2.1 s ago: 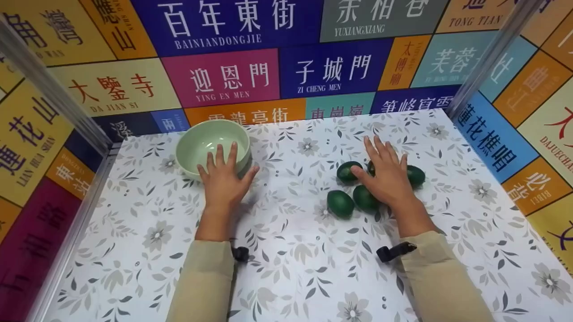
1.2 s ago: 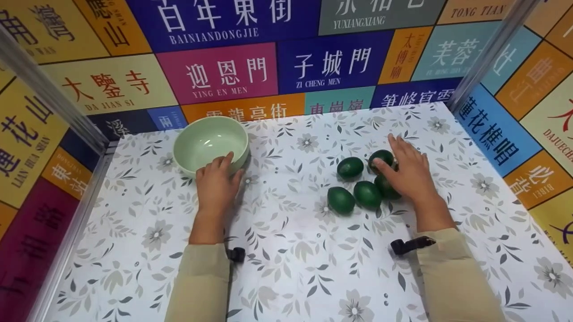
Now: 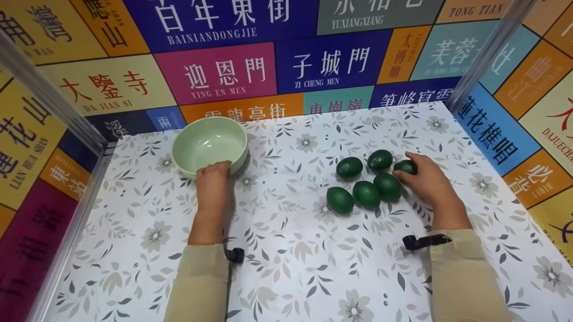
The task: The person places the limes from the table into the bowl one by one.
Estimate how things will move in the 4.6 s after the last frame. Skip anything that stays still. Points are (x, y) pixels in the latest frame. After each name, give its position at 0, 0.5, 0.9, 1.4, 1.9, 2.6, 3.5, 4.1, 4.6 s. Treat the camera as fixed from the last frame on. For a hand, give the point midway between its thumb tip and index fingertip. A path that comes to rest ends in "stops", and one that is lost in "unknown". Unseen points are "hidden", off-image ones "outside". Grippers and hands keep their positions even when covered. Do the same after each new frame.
light green bowl: (209, 147) (210, 148) (211, 148) (213, 150) (218, 152) (225, 157) (232, 161) (238, 164) (243, 166)
left hand: (236, 164) (236, 165) (236, 166) (238, 169) (240, 172) (244, 179) (250, 186) (257, 189) (262, 192)

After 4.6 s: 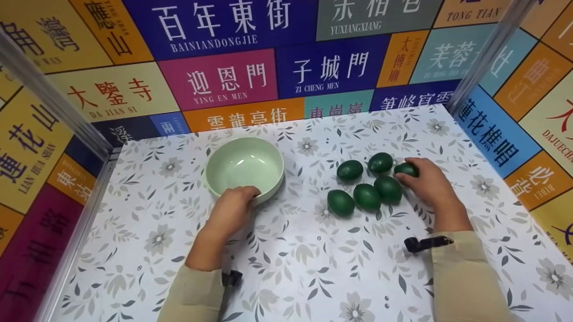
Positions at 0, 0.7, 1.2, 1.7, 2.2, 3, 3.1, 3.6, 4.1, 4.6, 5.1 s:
light green bowl: (244, 170) (253, 173) (258, 175) (262, 177) (264, 181) (270, 186) stops
dark green lime: (407, 172) (408, 171) (408, 170) (408, 169) (407, 168) (407, 168) (407, 168) (407, 166) (406, 164) (404, 163) (399, 161)
left hand: (263, 195) (270, 201) (271, 205) (274, 208) (276, 212) (279, 220) (280, 221) (279, 223) (283, 216) (267, 179) (249, 171)

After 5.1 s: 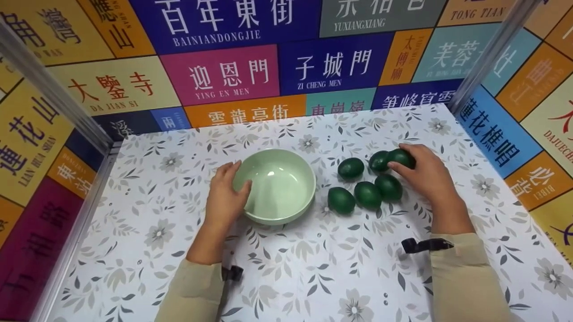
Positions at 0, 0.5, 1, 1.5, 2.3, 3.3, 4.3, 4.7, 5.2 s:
dark green lime: (400, 159) (389, 159) (378, 160) (365, 160) (347, 161) (314, 165) (291, 192) (287, 199) (283, 204)
left hand: (250, 167) (242, 173) (241, 177) stops
right hand: (398, 149) (387, 149) (376, 152) (364, 152) (345, 153) (313, 159) (288, 190) (285, 196) (280, 200)

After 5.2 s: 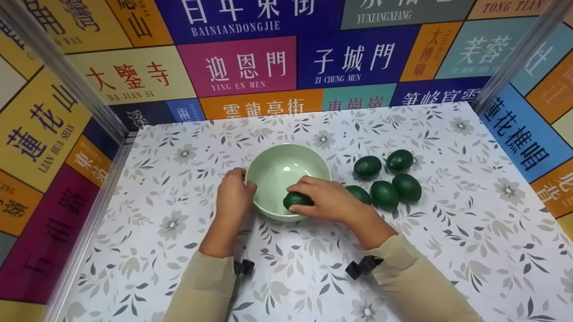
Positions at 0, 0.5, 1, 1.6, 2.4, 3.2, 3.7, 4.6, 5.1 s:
right hand: (295, 196) (295, 198) (296, 196) (297, 194) (303, 187) (326, 172) (354, 165) (375, 157) (382, 155)

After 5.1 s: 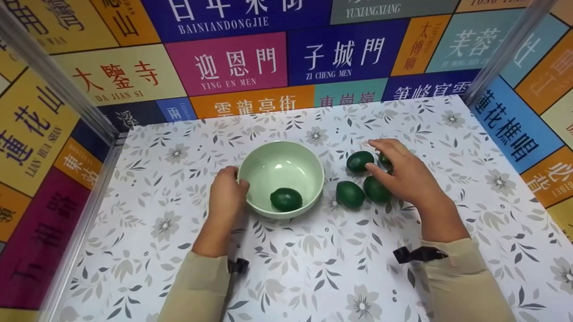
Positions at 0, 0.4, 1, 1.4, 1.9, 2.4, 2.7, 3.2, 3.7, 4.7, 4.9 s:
right hand: (374, 150) (381, 147) (388, 147) (391, 147) (394, 150) (396, 154) (397, 159) (396, 164) (395, 168) stops

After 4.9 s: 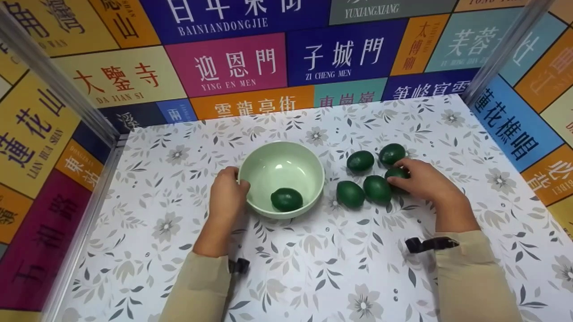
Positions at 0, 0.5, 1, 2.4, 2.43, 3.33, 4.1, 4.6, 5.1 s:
dark green lime: (398, 179) (400, 179) (400, 177) (398, 170) (398, 170) (375, 167) (344, 164) (327, 168) (317, 170)
right hand: (394, 169) (395, 169) (396, 168) (396, 160) (395, 160) (373, 158) (343, 156) (325, 160) (316, 164)

